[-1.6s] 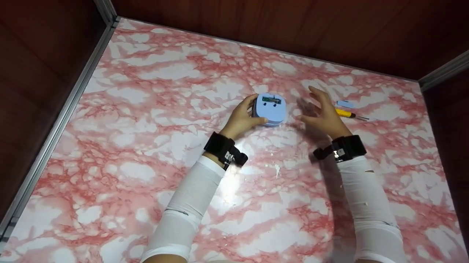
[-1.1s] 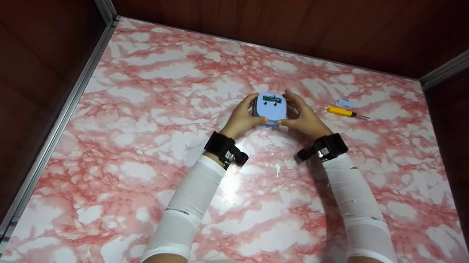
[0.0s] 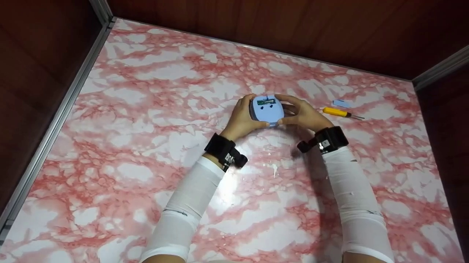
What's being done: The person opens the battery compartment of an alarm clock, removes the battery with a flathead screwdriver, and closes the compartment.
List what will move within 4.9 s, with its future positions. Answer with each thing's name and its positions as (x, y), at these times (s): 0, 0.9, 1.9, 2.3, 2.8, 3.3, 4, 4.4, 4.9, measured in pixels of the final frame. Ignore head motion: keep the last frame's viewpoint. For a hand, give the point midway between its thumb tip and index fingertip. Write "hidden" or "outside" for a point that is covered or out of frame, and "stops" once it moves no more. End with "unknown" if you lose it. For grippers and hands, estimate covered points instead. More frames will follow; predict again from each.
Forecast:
right hand: (279, 107) (279, 108) (280, 103) (274, 105) (270, 103) stops

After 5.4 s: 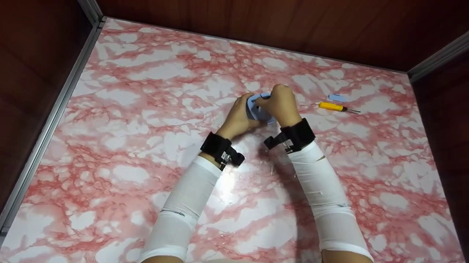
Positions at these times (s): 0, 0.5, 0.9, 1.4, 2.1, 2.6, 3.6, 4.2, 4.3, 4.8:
green and black battery: (265, 97) (273, 95) (287, 91) (297, 88) (307, 84) (308, 82) (306, 85) stops
right hand: (270, 99) (277, 97) (288, 94) (297, 91) (306, 83) (311, 81) (310, 83) stops

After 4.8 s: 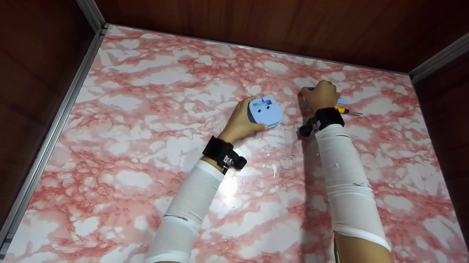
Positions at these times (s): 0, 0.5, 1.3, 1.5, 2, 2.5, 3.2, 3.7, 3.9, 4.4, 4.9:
right hand: (312, 90) (313, 91) (315, 90) (313, 85) (285, 97) (274, 108) (275, 109) (274, 110) (274, 110) (274, 111) (281, 107)

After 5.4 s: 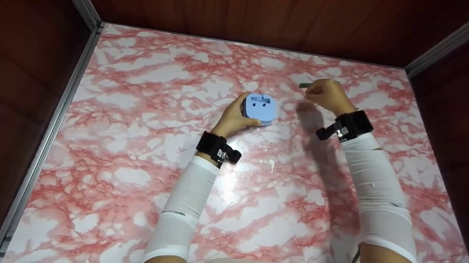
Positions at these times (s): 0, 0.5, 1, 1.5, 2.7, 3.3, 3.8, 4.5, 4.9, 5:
light blue battery cover: (335, 95) (335, 95) (335, 95) (330, 94) (331, 94) (331, 94) (333, 87) (307, 79) (291, 81) (287, 81)
right hand: (309, 93) (328, 89) (335, 88) (333, 91) (339, 90) (340, 89) (339, 83) (313, 77) (295, 79) (293, 78)

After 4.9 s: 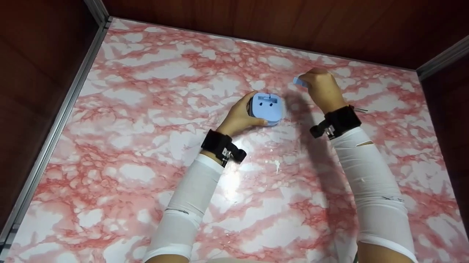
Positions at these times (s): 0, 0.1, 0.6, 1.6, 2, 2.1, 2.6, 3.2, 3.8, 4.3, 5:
light blue battery cover: (301, 82) (298, 82) (283, 86) (268, 95) stops
right hand: (303, 79) (302, 78) (289, 81) (273, 90) (272, 92) (271, 92) (271, 94) (270, 95) (271, 95) (272, 94) (279, 100)

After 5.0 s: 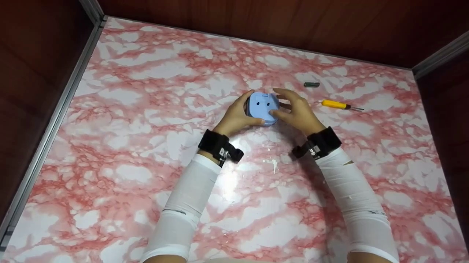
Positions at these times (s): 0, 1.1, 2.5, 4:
left hand: (263, 104) (264, 101) (259, 92) (256, 95)
right hand: (276, 99) (277, 107) (284, 93) (278, 97)

